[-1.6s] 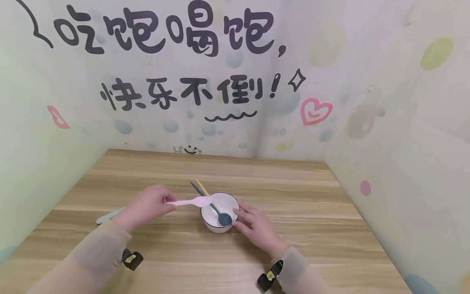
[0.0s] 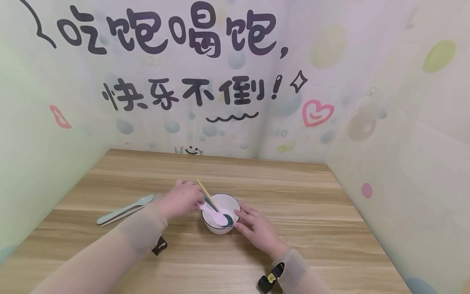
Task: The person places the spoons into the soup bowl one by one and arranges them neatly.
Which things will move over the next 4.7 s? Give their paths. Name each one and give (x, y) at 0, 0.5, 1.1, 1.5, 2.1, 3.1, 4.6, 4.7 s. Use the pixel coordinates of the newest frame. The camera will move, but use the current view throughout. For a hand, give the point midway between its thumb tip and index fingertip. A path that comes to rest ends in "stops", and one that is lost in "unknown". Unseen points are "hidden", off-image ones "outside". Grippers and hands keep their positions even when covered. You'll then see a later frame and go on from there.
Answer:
left hand: (200, 209) (202, 208) (204, 208) (206, 204) (203, 201) (170, 197) (131, 211) (130, 212)

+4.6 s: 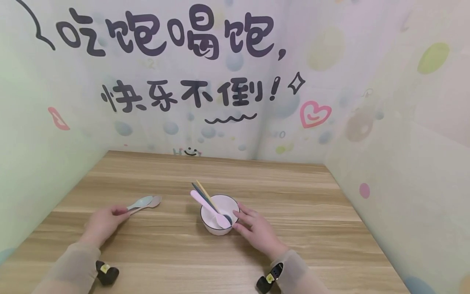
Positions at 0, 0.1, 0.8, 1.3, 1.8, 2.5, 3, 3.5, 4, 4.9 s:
beige plastic spoon: (134, 212) (133, 212) (135, 213) (136, 214) (138, 214) (144, 206) (153, 204) (167, 202) (181, 205) (194, 209)
left hand: (129, 212) (129, 213) (132, 217) (132, 217) (134, 215) (141, 209) (147, 208) (160, 206) (173, 207) (186, 209)

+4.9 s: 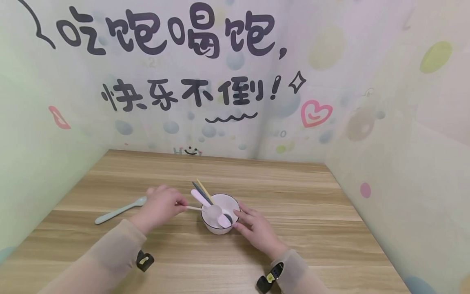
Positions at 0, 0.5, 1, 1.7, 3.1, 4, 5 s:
beige plastic spoon: (195, 208) (202, 209) (207, 212) (208, 211) stops
left hand: (186, 208) (193, 208) (199, 209) (200, 209) (196, 202) (168, 200) (148, 200)

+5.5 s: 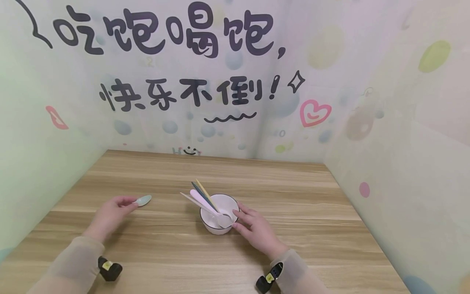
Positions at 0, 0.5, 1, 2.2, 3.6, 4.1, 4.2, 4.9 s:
light blue plastic spoon: (137, 203) (137, 203) (124, 209) (125, 210) (125, 209) (126, 207) (128, 206) (136, 198)
left hand: (138, 201) (128, 203) (120, 206) (120, 212) (122, 211) (124, 210) (126, 210) (134, 203)

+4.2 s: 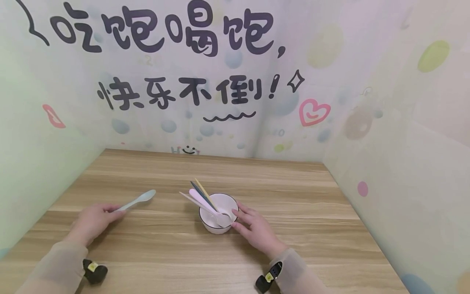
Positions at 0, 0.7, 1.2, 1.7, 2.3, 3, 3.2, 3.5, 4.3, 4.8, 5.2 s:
light blue plastic spoon: (127, 206) (136, 198) (150, 195) (167, 201) (184, 205) (198, 210) (200, 211) (201, 213) (205, 214) stops
left hand: (124, 209) (133, 203) (145, 200) (163, 203) (179, 207) (192, 212) (194, 213) stops

